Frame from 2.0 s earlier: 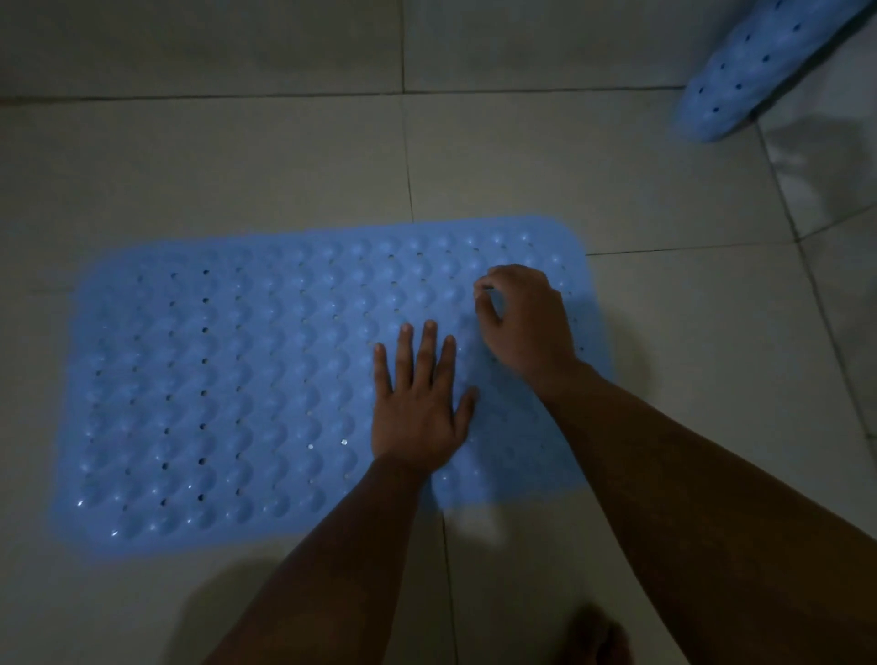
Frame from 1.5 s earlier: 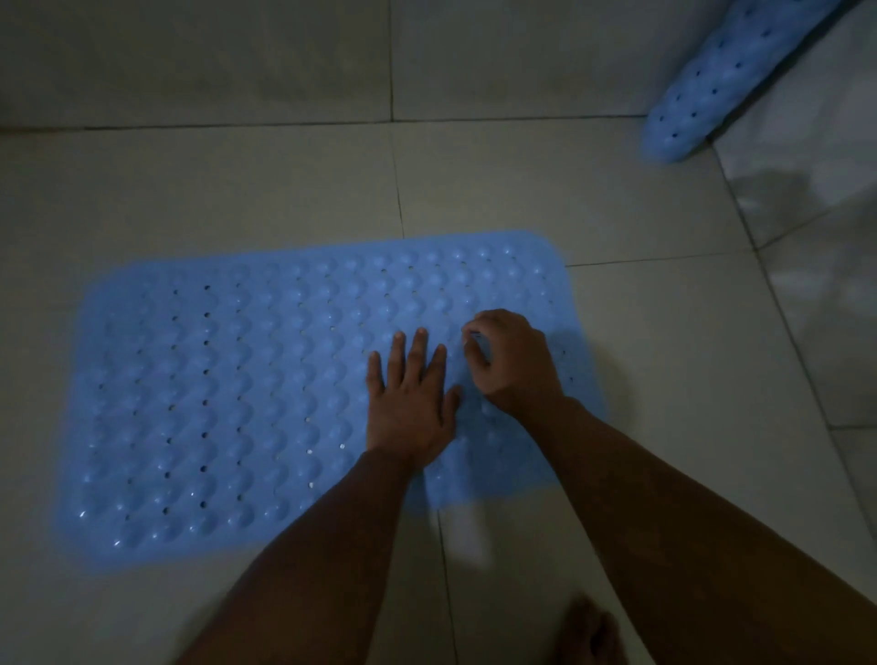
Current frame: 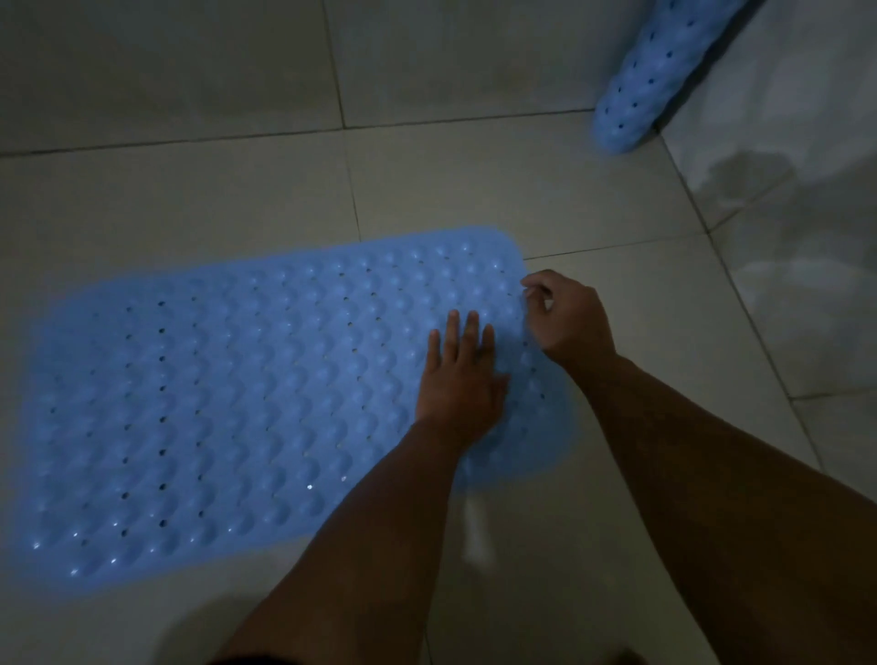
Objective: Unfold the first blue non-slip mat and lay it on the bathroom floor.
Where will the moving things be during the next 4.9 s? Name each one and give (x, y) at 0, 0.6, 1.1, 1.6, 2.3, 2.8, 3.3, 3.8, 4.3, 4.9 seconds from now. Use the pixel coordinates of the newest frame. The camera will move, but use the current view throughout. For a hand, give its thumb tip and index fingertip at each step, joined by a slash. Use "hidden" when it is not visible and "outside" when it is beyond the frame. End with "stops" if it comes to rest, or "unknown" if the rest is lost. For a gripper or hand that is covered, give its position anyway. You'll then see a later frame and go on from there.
left hand: (503, 372)/(483, 324) (527, 377)/(484, 327) (480, 347)/(474, 323) (470, 360)/(461, 339) (483, 399)/(473, 362) (510, 419)/(483, 371) (388, 389)/(392, 365) (332, 405)/(331, 379) (327, 403)/(324, 377) (391, 424)/(375, 379)
right hand: (535, 290)/(526, 283) (539, 271)/(536, 280) (503, 368)/(511, 342) (483, 387)/(506, 345) (498, 328)/(511, 323) (478, 301)/(481, 297) (449, 371)/(452, 351) (349, 447)/(383, 391) (347, 448)/(381, 393) (388, 333)/(392, 332)

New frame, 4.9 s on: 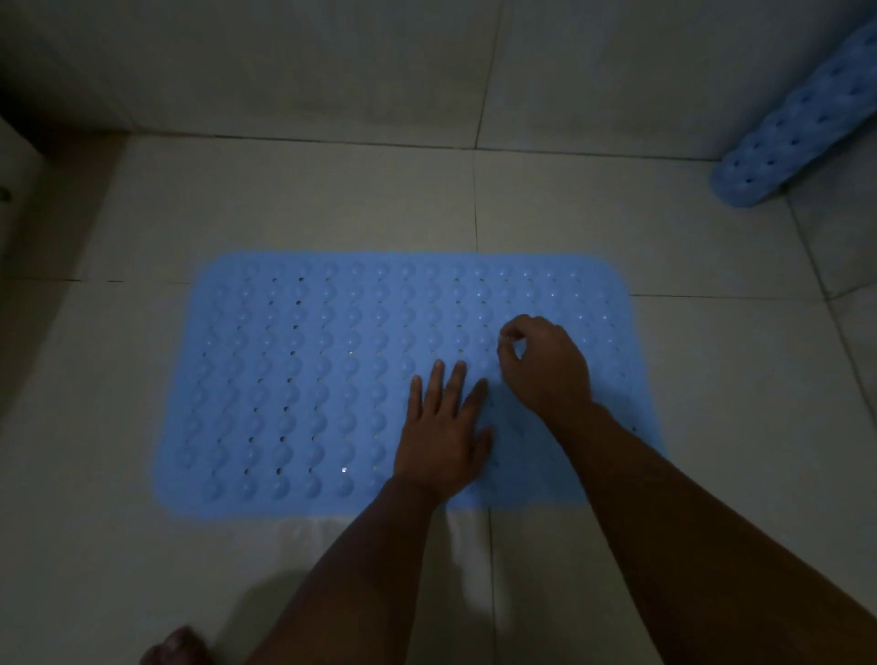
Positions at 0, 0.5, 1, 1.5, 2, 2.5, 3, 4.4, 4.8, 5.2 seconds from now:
left hand: (487, 427)/(476, 382) (500, 435)/(478, 379) (460, 418)/(455, 382) (323, 407)/(321, 369) (319, 396)/(310, 360) (357, 424)/(346, 385) (403, 439)/(380, 388) (225, 380)/(221, 354) (212, 408)/(207, 383) (241, 428)/(238, 404)
right hand: (506, 341)/(506, 341) (507, 342)/(500, 331) (478, 346)/(477, 348) (342, 449)/(362, 395) (336, 447)/(360, 394) (386, 362)/(388, 352) (382, 345)/(376, 339) (239, 454)/(275, 388) (232, 452)/(273, 386) (298, 379)/(294, 332)

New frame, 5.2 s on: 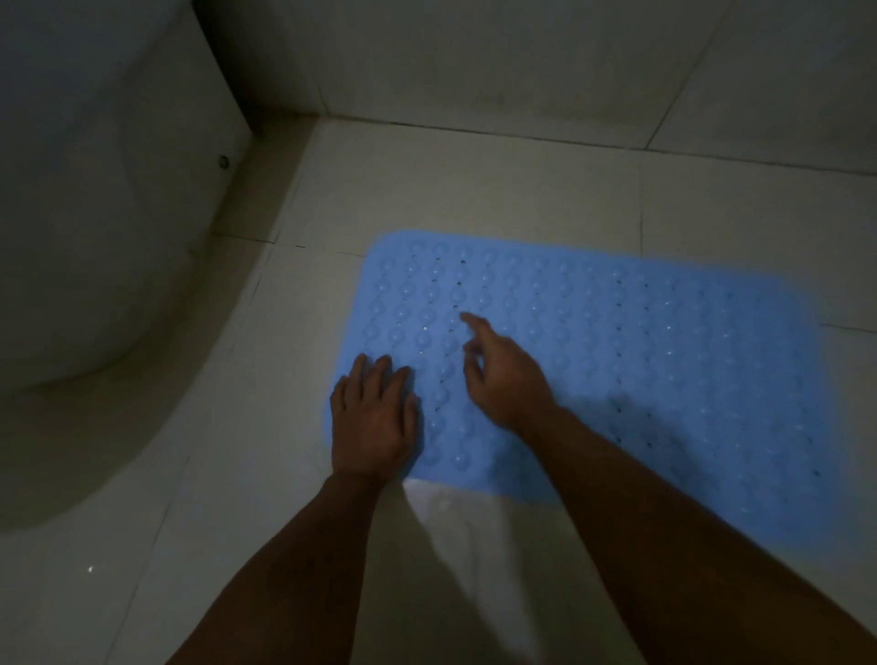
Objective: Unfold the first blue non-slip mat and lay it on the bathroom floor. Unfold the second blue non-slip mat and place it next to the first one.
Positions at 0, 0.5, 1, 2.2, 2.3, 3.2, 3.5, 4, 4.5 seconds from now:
left hand: (411, 396)/(403, 373) (457, 409)/(434, 359) (471, 419)/(439, 358) (306, 333)/(298, 324) (304, 328)/(294, 319) outside outside outside outside
right hand: (469, 359)/(468, 313) (492, 318)/(486, 293) (491, 319)/(483, 299) (315, 461)/(346, 386) (312, 465)/(344, 392) outside outside outside outside

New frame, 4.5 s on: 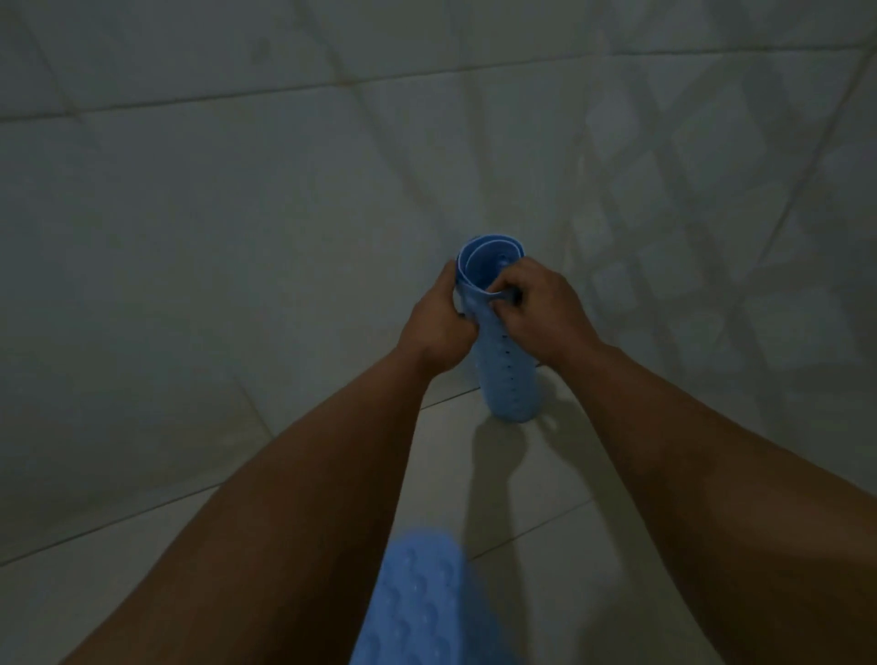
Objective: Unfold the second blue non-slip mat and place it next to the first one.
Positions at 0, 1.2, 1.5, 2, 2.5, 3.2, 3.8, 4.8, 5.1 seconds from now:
blue non-slip bath mat: (500, 336) outside outside outside outside outside hidden outside outside
left hand: (483, 314)/(466, 260) outside outside outside unknown
right hand: (495, 302)/(492, 299) outside outside outside outside outside unknown

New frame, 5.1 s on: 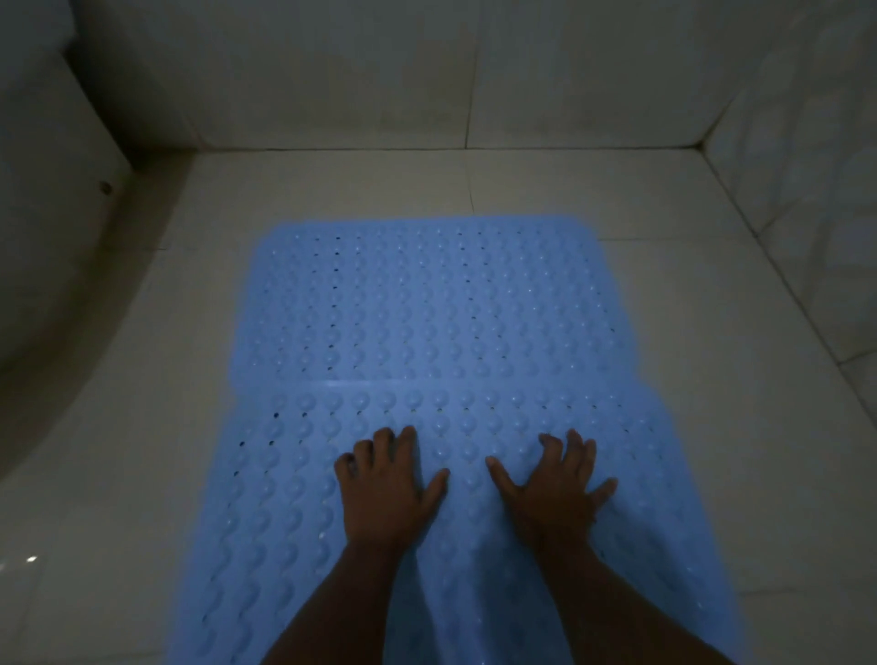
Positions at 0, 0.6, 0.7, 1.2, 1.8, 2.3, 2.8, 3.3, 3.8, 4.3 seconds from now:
left hand: (449, 476)/(410, 438) (408, 482)/(358, 434) (407, 482)/(357, 434) (408, 487)/(359, 436) (409, 480)/(359, 430) (412, 478)/(362, 428) (361, 464)/(344, 430) (303, 458)/(273, 413) (330, 459)/(299, 407) (298, 441)/(294, 408)
right hand: (491, 462)/(542, 439) (492, 479)/(532, 440) (493, 479)/(533, 442) (493, 489)/(534, 452) (492, 478)/(533, 445) (450, 426)/(461, 405) (393, 430)/(402, 409) (331, 434)/(342, 413) (330, 425)/(333, 412) (325, 418)/(327, 404)

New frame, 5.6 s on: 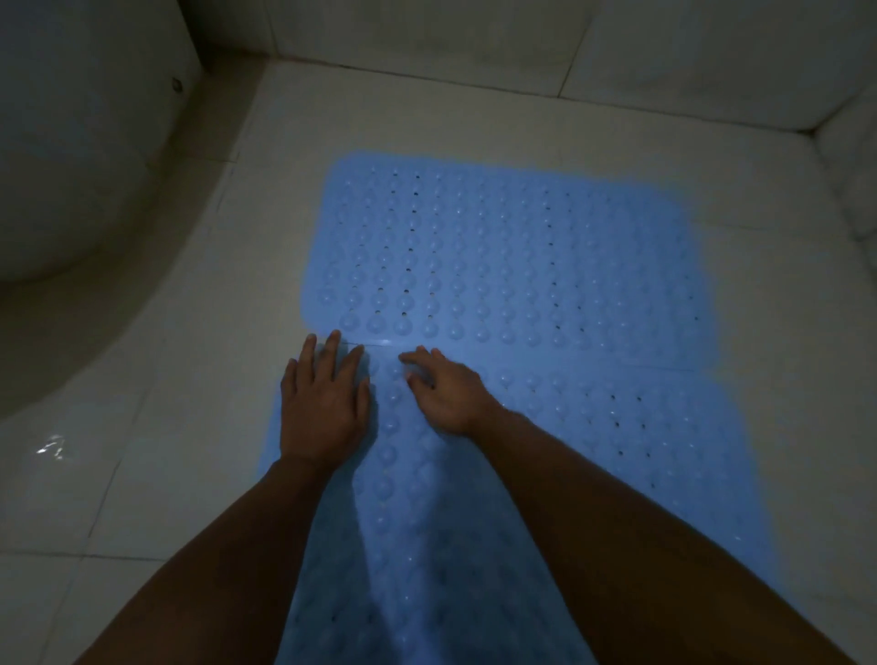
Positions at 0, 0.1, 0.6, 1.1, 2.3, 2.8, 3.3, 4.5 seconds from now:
left hand: (364, 382)/(352, 354) (391, 386)/(383, 357) (535, 428)/(508, 369) (551, 429)/(514, 364) (496, 377)/(492, 348) (504, 377)/(498, 345) (652, 439)/(625, 383) (616, 396)/(610, 372)
right hand: (408, 375)/(402, 356) (447, 356)/(436, 345) (550, 360)/(546, 350) (578, 359)/(573, 352) (510, 410)/(538, 370) (519, 412)/(535, 367) (687, 375)/(688, 350) (624, 416)/(648, 383)

